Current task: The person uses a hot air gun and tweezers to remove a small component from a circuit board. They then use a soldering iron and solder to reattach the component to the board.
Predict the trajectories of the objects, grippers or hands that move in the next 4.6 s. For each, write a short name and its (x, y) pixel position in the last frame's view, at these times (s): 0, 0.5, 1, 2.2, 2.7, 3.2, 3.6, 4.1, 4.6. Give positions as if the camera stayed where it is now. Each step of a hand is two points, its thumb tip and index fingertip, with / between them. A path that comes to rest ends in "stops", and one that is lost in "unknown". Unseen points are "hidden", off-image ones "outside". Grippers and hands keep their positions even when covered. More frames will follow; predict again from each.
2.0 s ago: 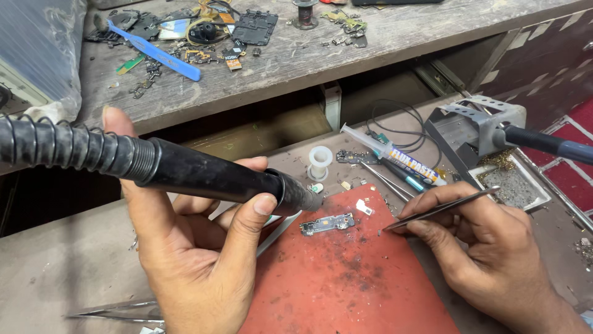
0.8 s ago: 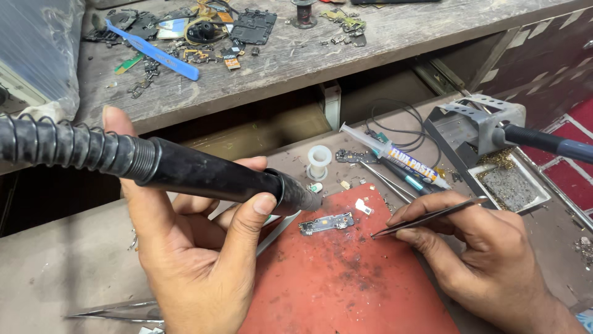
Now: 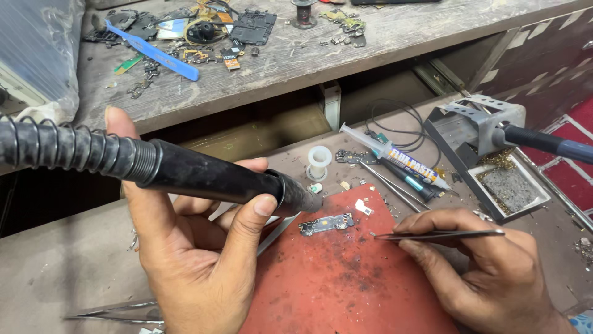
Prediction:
black hot air gun: (208, 177) (206, 178) (195, 181) (199, 179) (202, 181) stops
metal tweezers: (439, 235) (438, 227) (445, 232) (458, 222) (499, 210) (404, 248) (401, 227) (412, 235) (430, 228)
tiny metal component: (372, 235) (374, 232) (379, 232) (387, 236) (389, 235) hidden hidden hidden hidden
left hand: (266, 199)/(119, 132) (266, 199)/(116, 132) (259, 196)/(82, 142) (262, 197)/(100, 131) (266, 194)/(95, 131) (265, 201)/(104, 139) (266, 201)/(105, 130) (268, 200)/(107, 130) (263, 207)/(115, 145)
right hand: (412, 248)/(412, 228) (417, 240)/(414, 218) (421, 244)/(418, 225) (435, 240)/(439, 213) (464, 224)/(456, 208) (416, 248)/(396, 236) (396, 234)/(387, 226) (386, 231)/(387, 224) (407, 217)/(399, 205)

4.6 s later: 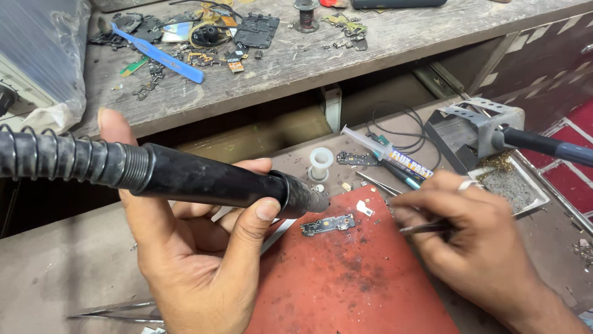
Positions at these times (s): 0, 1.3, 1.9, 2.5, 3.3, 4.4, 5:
black hot air gun: (208, 181) (211, 180) (213, 179) (212, 180) (219, 179) (223, 178) (226, 180)
metal tweezers: (432, 227) (435, 189) (433, 187) (434, 187) (420, 179) (408, 189) (408, 190)
tiny metal component: hidden hidden (380, 221) (380, 220) (363, 216) (353, 214) (353, 213)
left hand: (266, 205)/(119, 142) (272, 200)/(115, 133) (273, 200)/(117, 127) (273, 201)/(114, 130) (279, 202)/(128, 127) (281, 197)/(134, 125) (286, 199)/(140, 124)
right hand: (409, 216)/(401, 204) (427, 202)/(423, 184) (419, 204)/(414, 189) (418, 206)/(413, 192) (403, 198)/(402, 178) (392, 206)/(391, 190) (392, 207)/(392, 191)

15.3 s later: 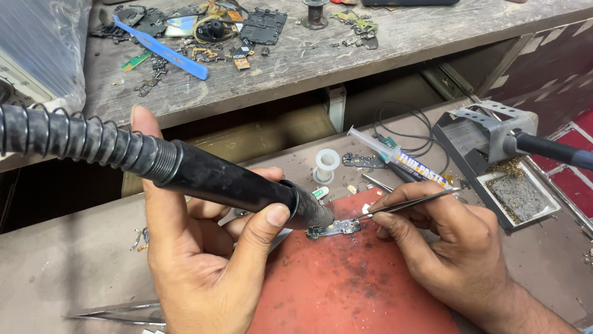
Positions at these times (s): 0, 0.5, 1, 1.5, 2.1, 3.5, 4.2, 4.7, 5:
black hot air gun: (225, 183) (224, 183) (236, 188) (241, 189) (245, 190) (243, 189) (254, 193) (254, 194) (238, 189)
left hand: (281, 206)/(141, 124) (281, 206)/(143, 126) (291, 209)/(153, 133) (296, 211)/(159, 135) (297, 211)/(162, 135) (298, 209)/(157, 132) (305, 215)/(170, 139) (306, 214)/(168, 138) (293, 211)/(151, 135)

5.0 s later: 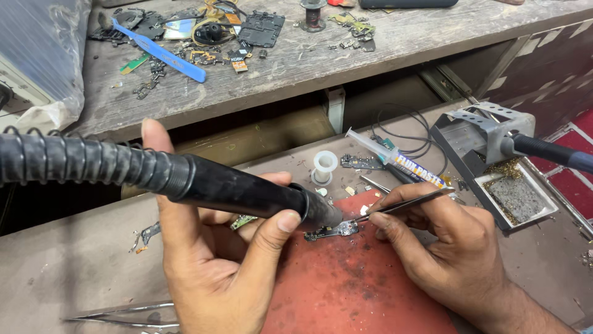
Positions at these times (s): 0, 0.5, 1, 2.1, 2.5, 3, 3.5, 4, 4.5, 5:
black hot air gun: (237, 190) (241, 191) (229, 189) (186, 187) (186, 186) (193, 186) (194, 186) (196, 187) (199, 187) (201, 187)
left hand: (292, 212)/(150, 137) (291, 210)/(157, 135) (289, 208)/(138, 135) (254, 196)/(73, 145) (256, 197)/(82, 146) (258, 197)/(91, 142) (259, 197)/(95, 140) (262, 200)/(100, 139) (264, 199)/(102, 136) (266, 204)/(105, 134)

